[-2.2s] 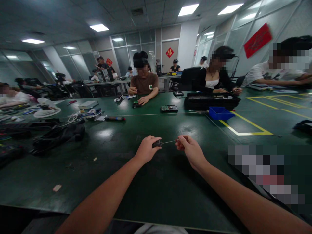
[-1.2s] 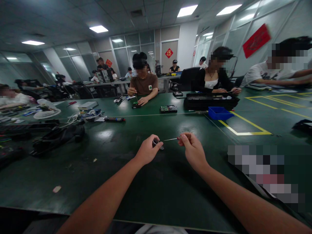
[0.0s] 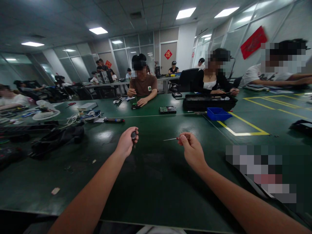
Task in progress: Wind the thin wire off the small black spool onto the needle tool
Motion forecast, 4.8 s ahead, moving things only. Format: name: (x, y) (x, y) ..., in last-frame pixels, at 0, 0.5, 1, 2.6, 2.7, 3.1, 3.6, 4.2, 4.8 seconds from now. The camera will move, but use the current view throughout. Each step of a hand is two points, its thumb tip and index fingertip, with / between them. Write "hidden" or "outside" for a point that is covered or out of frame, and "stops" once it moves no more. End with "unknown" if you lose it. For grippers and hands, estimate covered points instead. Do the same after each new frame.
small black spool-like piece with a silver rim: (134, 136) (83, 150) hidden hidden (30, 167) (28, 166) (33, 164) (122, 138) (155, 146)
thin needle tool with a red handle: (176, 138) (175, 139) (175, 139) (174, 139) (174, 139) (174, 140) (174, 140) (172, 140) (175, 145)
left hand: (135, 129)/(137, 129) (86, 146)/(86, 143) unknown
right hand: (181, 135)/(179, 136) (179, 136)/(177, 137) (179, 135)/(177, 137) (179, 136)/(177, 137) (179, 135)/(177, 137) (178, 135)/(177, 137) (178, 136)/(176, 138) (175, 139)/(174, 138) (178, 137)/(176, 141)

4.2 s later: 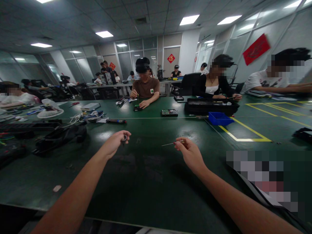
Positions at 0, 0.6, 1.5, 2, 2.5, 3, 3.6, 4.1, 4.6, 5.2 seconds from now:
small black spool-like piece with a silver rim: (124, 138) (156, 148) (158, 145) (158, 146) (159, 147) (158, 147) (159, 147) (159, 148) (160, 148) (155, 144)
small round metal cap: hidden (157, 147) (160, 144) (160, 146) (161, 147) (160, 146) (160, 146) (162, 148) (165, 151) (165, 151)
left hand: (126, 139)/(130, 135) (157, 151)/(160, 143) (161, 150)/(162, 141) (162, 151)/(163, 142) (163, 152)/(164, 143) (162, 151)/(163, 142) (162, 151)/(164, 142) (162, 153)/(165, 143) (162, 152)/(164, 142) (160, 146)/(161, 146)
right hand: (177, 142)/(175, 141) (180, 140)/(178, 144) (178, 141)/(175, 141) (175, 141)/(179, 150) (178, 140)/(174, 146) (177, 142)/(176, 141) (182, 137)/(179, 141) (179, 139)/(177, 142) (179, 140)/(177, 143) (184, 138)/(180, 140)

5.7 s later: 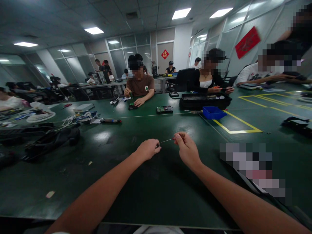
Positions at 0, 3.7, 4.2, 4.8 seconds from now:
small black spool-like piece with a silver rim: (157, 146) hidden (57, 152) (154, 141)

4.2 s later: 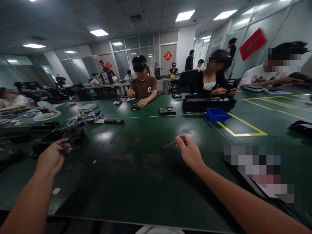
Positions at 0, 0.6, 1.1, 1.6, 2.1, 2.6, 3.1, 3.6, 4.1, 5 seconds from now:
small black spool-like piece with a silver rim: (64, 150) (158, 142) (157, 144) stops
left hand: (68, 148)/(68, 141) (157, 143)/(161, 139) (158, 148)/(162, 142) stops

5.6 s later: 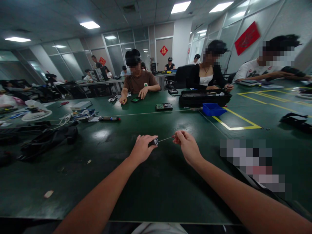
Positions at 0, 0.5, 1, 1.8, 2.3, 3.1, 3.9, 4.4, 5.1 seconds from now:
small black spool-like piece with a silver rim: (155, 142) (155, 143) (155, 146) (155, 145) (152, 139) hidden (126, 133) (59, 153) (39, 162)
left hand: (156, 145)/(158, 137) (157, 147)/(160, 137) (157, 148)/(161, 140) (157, 148)/(160, 140) (154, 143)/(155, 136) (158, 149)/(157, 147) (127, 124)/(129, 126) (63, 148)/(64, 145) unknown
right hand: (177, 131)/(174, 135) (174, 133)/(172, 136) (169, 138)/(168, 139) (170, 138)/(168, 139) stops

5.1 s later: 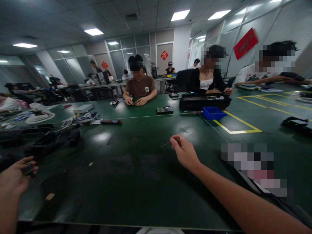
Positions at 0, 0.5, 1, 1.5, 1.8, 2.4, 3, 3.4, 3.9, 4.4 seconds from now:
small black spool-like piece with a silver rim: (42, 164) (27, 171) (31, 168) (34, 165) (54, 154) (152, 144) (151, 144) (154, 144) (153, 145) (155, 147)

